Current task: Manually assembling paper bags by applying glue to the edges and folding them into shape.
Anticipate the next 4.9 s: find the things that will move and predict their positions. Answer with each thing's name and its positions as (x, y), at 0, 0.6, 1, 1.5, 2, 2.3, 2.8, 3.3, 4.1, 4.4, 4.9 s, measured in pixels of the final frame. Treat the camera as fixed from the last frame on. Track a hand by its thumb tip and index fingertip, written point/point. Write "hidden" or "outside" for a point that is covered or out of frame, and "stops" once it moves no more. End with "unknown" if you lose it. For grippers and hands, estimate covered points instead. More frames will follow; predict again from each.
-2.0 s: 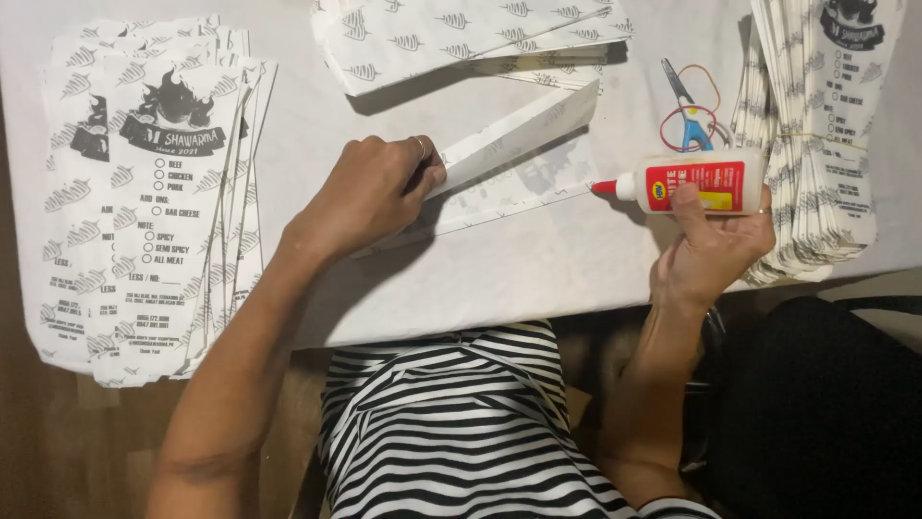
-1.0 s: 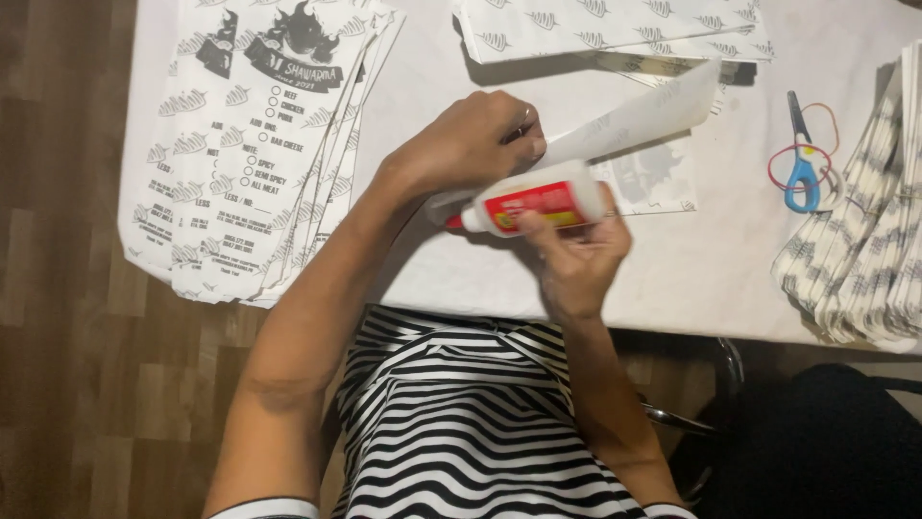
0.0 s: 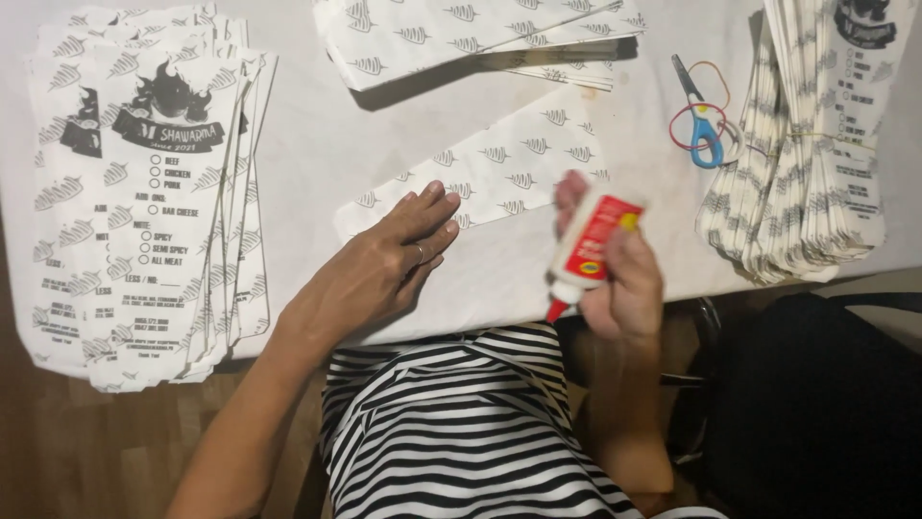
white glue bottle with red cap: (594, 245) (641, 231) (698, 232) (696, 233) (696, 237) (695, 236) (743, 205) (617, 173) (639, 157) (505, 200) (432, 224)
printed paper bag: (483, 173) (479, 177) (474, 281) (180, 200) (172, 213) stops
printed paper bag: (461, 29) (461, 29) (461, 29) (461, 29) outside (465, 151) (468, 158) (476, 158) (470, 153) (454, 150) (461, 145)
left hand: (445, 258)/(464, 227) (493, 285)/(465, 207) (458, 319)/(484, 299) (134, 213)/(50, 184) (400, 56)/(409, 69) (413, 235)/(418, 204) (399, 237)/(413, 215) (391, 189)/(390, 194) (383, 182)/(386, 193) (368, 174)/(372, 179) (374, 186)/(380, 186)
right hand: (616, 226)/(592, 181) (668, 211)/(639, 175) (730, 221)/(702, 184) (726, 224)/(697, 182) (726, 227)/(701, 186) (724, 223)/(692, 184) (746, 202)/(775, 184) (581, 170)/(646, 155) (622, 149)/(674, 137) (476, 207)/(527, 188) (417, 243)/(447, 202)

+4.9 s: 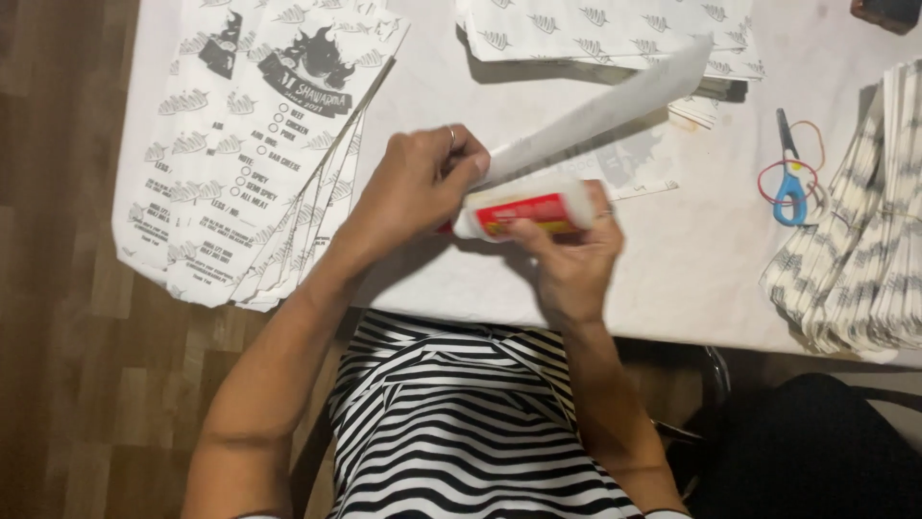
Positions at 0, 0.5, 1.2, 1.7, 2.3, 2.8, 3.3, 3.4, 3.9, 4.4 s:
white glue bottle with red cap: (524, 213) (674, 256) (722, 228) (698, 220) (764, 243) (769, 254) (769, 257) (767, 258) (781, 254) (806, 279)
printed paper bag: (576, 144) (559, 166) (561, 161) (542, 166) (550, 204) (312, 118) (279, 140) stops
printed paper bag: (598, 23) (598, 23) (598, 23) (598, 23) (598, 23) (598, 23) (613, 13) (606, 13) (564, 191) (572, 187)
left hand: (482, 164)/(484, 166) (521, 248)/(526, 207) (524, 248)/(532, 210) (447, 273)/(449, 230) (557, 340)/(552, 237) (251, 127)/(216, 91) (520, 62)/(534, 10) (533, 50)/(551, 34) (498, 244)/(511, 222) (481, 233)/(502, 223)
right hand: (507, 227)/(543, 196) (707, 244)/(665, 203) (742, 231)/(735, 192) (730, 210)/(701, 182) (796, 239)/(776, 205) (805, 252)/(769, 216) (807, 257)/(769, 218) (807, 256)/(767, 217) (819, 258)/(780, 215) (793, 275)/(839, 274)

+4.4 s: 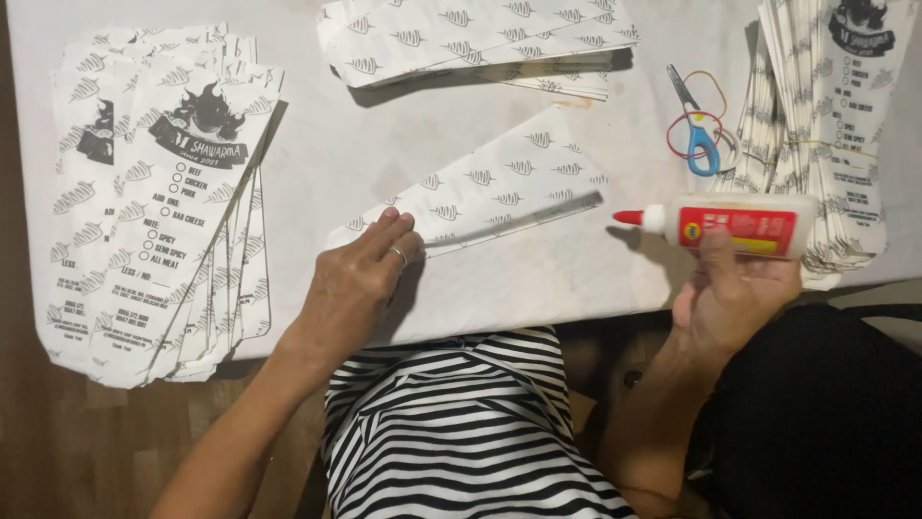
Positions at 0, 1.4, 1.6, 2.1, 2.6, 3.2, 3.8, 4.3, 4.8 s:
white glue bottle with red cap: (726, 226) (513, 226) (458, 242) (552, 221) (476, 283) (587, 255) (696, 235) stops
printed paper bag: (483, 187) (454, 172) (444, 166) (447, 188) (467, 192) (464, 195) (464, 200) (211, 188) (146, 217)
printed paper bag: (468, 32) (468, 32) (468, 32) (468, 32) (468, 32) (468, 32) (468, 32) (468, 32) (473, 12)
left hand: (400, 253)/(415, 239) (376, 200)/(381, 209) (373, 196)/(381, 207) (392, 251)/(401, 231) (426, 288)/(436, 254) (396, 301)/(412, 258) (500, 353)/(479, 241) (155, 221)/(113, 198) (343, 77)/(353, 37)
right hand: (711, 226)/(756, 214) (483, 236)/(529, 211) (431, 256)/(467, 230) (552, 233)/(570, 204) (477, 281)/(468, 229) (599, 244)/(584, 205) (715, 229)/(705, 195) stops

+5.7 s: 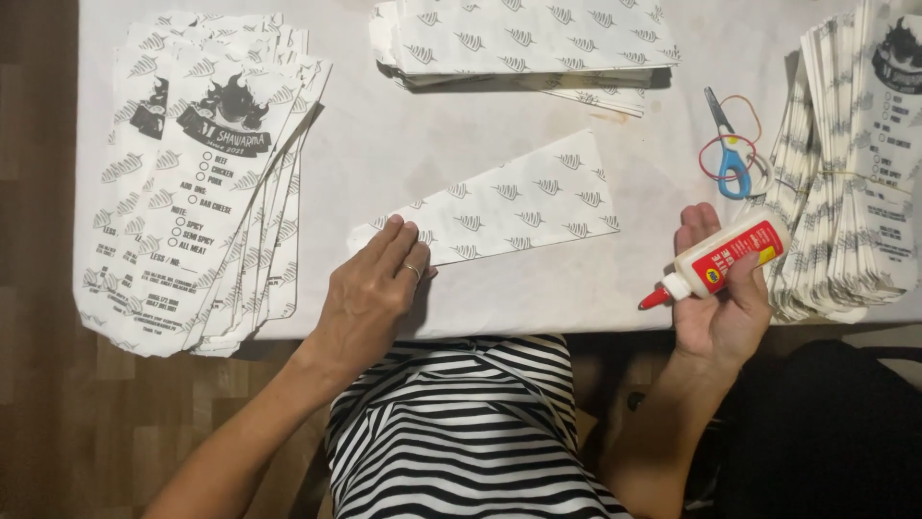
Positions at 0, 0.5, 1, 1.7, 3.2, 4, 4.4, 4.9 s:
white glue bottle with red cap: (723, 258) (726, 256) (656, 236) (651, 232) (516, 286) (646, 266) (662, 266) (726, 266)
printed paper bag: (493, 209) (502, 205) (504, 205) (505, 197) (492, 203) (485, 211) (492, 208) (430, 279)
left hand: (429, 262)/(421, 244) (419, 245)/(413, 253) (401, 233)/(394, 235) (399, 227)/(396, 228) (421, 290)/(431, 260) (381, 309)/(392, 261) (487, 318)/(460, 234) (364, 279)/(355, 231)
right hand: (749, 254)/(737, 216) (710, 258)/(771, 238) (638, 232)/(689, 230) (639, 229)/(687, 228) (521, 288)/(508, 236) (661, 258)/(632, 224) (685, 254)/(658, 218) (749, 262)/(729, 225)

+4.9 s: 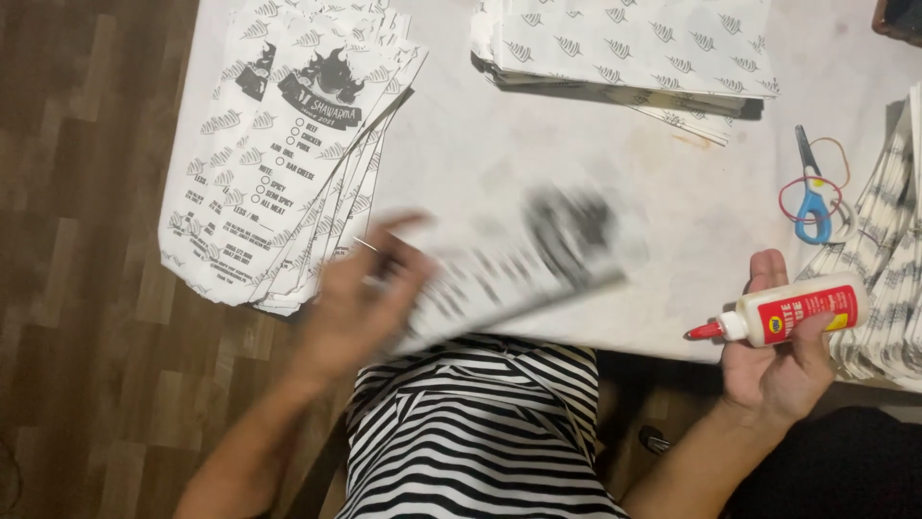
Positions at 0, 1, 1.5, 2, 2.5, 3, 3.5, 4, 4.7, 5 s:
white glue bottle with red cap: (789, 313) (781, 322) (796, 312) (849, 320) (753, 285) (775, 297) (805, 298) (707, 275) (539, 244) (742, 276)
printed paper bag: (490, 277) (285, 158) stops
printed paper bag: (628, 43) (639, 53) (616, 218) (626, 214) (642, 214) (646, 215) (644, 212) (627, 203) (600, 190) (583, 213)
left hand: (430, 267)/(426, 220) (552, 79)/(561, 91) (547, 251)/(552, 237) (555, 242)/(544, 249) (544, 212)/(533, 212) (540, 212)/(531, 212) (541, 211)/(528, 213) (540, 206)/(532, 209) (536, 184)/(534, 195) (527, 238)/(531, 251)
right hand: (820, 313)/(796, 272) (825, 327)/(794, 278) (843, 315)/(817, 273) (842, 314)/(894, 311) (717, 270)/(794, 267) (757, 288)/(825, 296) (797, 286)/(843, 297) (689, 261)/(751, 254) (509, 257)/(545, 234) (752, 260)/(798, 247)

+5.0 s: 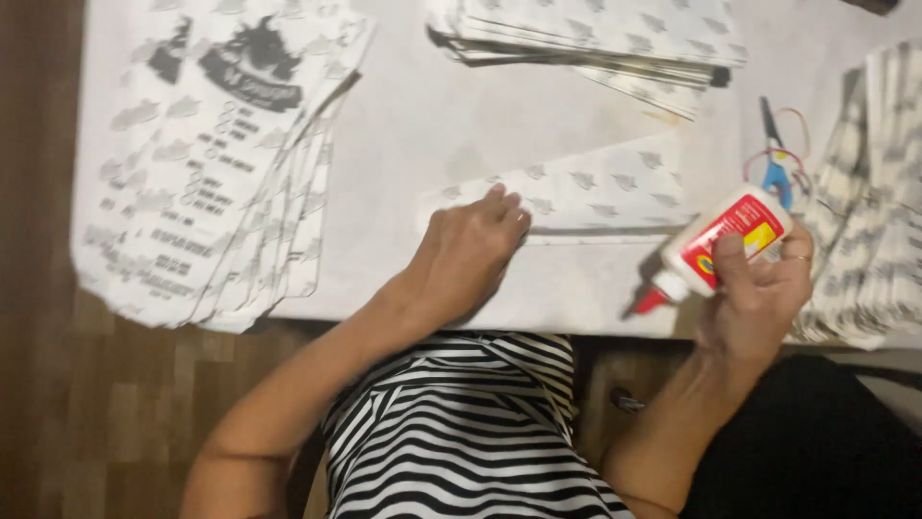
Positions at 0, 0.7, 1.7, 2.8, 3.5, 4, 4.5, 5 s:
white glue bottle with red cap: (717, 248) (749, 262) stops
printed paper bag: (562, 196) (568, 187) (556, 197) (563, 183) (565, 183) (565, 190) (387, 195) (220, 151)
printed paper bag: (591, 20) (591, 20) (591, 20) (591, 20) (591, 20) (591, 20) (592, 37) (568, 176)
left hand: (502, 222)/(507, 237) (521, 239)/(524, 237) (467, 261)/(451, 230) (566, 256)/(547, 215) (434, 208)/(425, 168) (573, 325)/(583, 206) (328, 215)/(299, 165) (353, 176)/(346, 166)
right hand: (729, 234)/(772, 217) (638, 232)/(638, 229) (618, 261)/(630, 227) (641, 213)/(646, 209) (665, 166)/(722, 116) (676, 86)/(700, 28) (632, 87)/(622, 77) (738, 248)/(795, 216)

